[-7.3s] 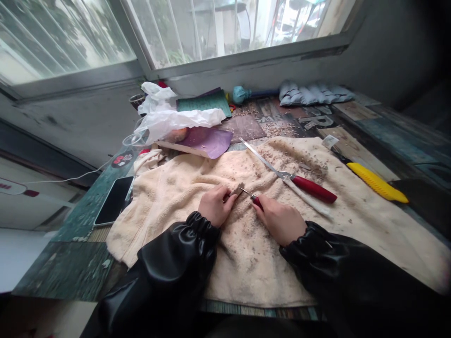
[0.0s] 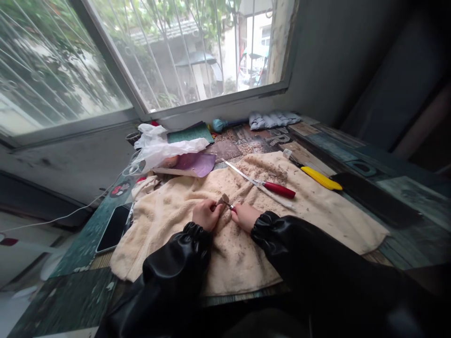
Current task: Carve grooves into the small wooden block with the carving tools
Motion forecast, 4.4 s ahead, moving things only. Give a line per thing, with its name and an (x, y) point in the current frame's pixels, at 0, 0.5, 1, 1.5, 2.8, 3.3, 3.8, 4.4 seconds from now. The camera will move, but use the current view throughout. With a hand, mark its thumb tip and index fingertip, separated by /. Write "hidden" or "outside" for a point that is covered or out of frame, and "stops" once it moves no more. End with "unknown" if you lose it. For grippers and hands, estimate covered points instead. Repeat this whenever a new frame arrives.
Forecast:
small wooden block: (221, 202) (219, 198) (212, 199) (210, 201) (214, 203) (212, 202) (214, 203) (218, 202)
small red-handled carving tool: hidden (234, 206) (229, 197) (236, 204) (235, 207) (235, 206) (235, 208) (238, 206)
left hand: (221, 205)/(218, 209) (219, 202)/(217, 205) (211, 197)/(209, 203) (217, 202)/(217, 206) (217, 205)/(221, 212) (215, 203)/(221, 211) (217, 203)/(219, 205) (217, 209)/(217, 204)

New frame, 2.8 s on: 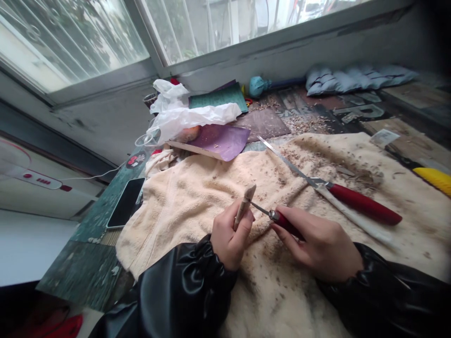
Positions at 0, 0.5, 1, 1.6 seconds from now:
left hand: (250, 211)/(254, 220) (246, 207)/(252, 217) (249, 209)/(250, 209) (246, 210)/(246, 203)

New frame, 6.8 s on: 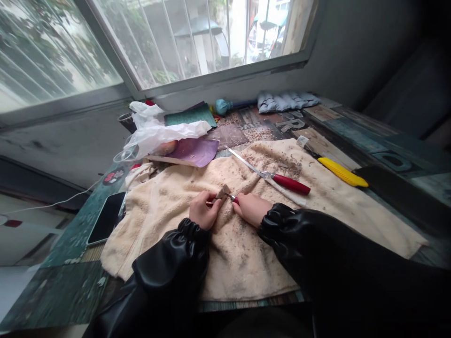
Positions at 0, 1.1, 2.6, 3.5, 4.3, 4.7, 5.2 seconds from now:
small wooden block: (221, 194) (210, 190) (215, 195) stops
left hand: (222, 199)/(220, 199) (207, 197)/(218, 200) (220, 205)/(212, 189) (221, 204)/(212, 189) (210, 201)/(222, 201) (213, 200)/(223, 207) (214, 198)/(222, 209)

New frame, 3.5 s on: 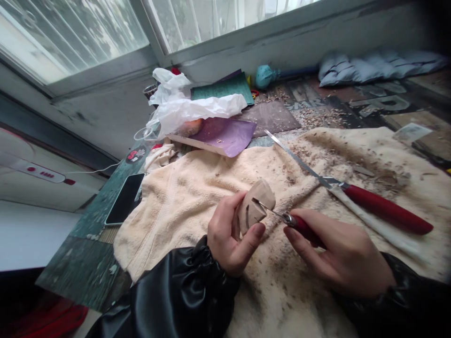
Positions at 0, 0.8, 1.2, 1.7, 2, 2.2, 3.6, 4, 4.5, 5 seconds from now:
left hand: (263, 225)/(248, 195) (248, 220)/(261, 216) (252, 218)/(262, 224) (256, 217)/(261, 228) (262, 221)/(263, 215) (261, 221)/(264, 213) (265, 226)/(260, 199) (264, 225)/(260, 200) (263, 226)/(255, 197) (265, 226)/(256, 195)
right hand: (288, 232)/(291, 230) (291, 231)/(291, 232) (289, 232)/(292, 237) (287, 233)/(289, 238) (285, 234)/(288, 234) (285, 234)/(288, 237) (286, 234)/(292, 244) (283, 230)/(298, 251) (284, 229)/(299, 249) (286, 234)/(294, 241)

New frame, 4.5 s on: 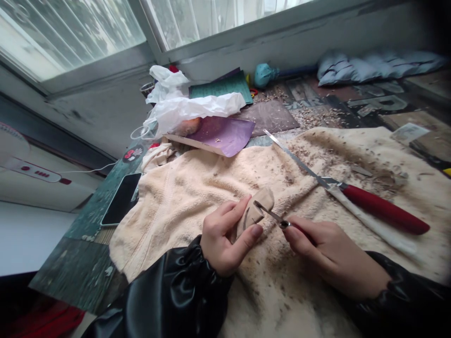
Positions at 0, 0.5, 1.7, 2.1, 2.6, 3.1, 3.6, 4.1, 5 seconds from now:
small red-handled carving tool: (287, 225) (289, 224) (285, 231) (288, 236) (288, 229) (286, 234) (286, 231) (287, 235) (286, 231)
left hand: (261, 227)/(253, 197) (263, 227)/(254, 195) (261, 224)/(254, 199) (261, 233)/(260, 205) (260, 224)/(259, 208) (259, 226)/(263, 222) (256, 226)/(261, 221) (260, 229)/(262, 206) (254, 225)/(259, 211)
right hand: (282, 231)/(297, 250) (284, 235)/(292, 241) (279, 234)/(290, 258) (279, 236)/(299, 266) (283, 238)/(292, 245) (278, 237)/(298, 265) (280, 236)/(298, 261) (279, 238)/(292, 262) (280, 238)/(298, 264)

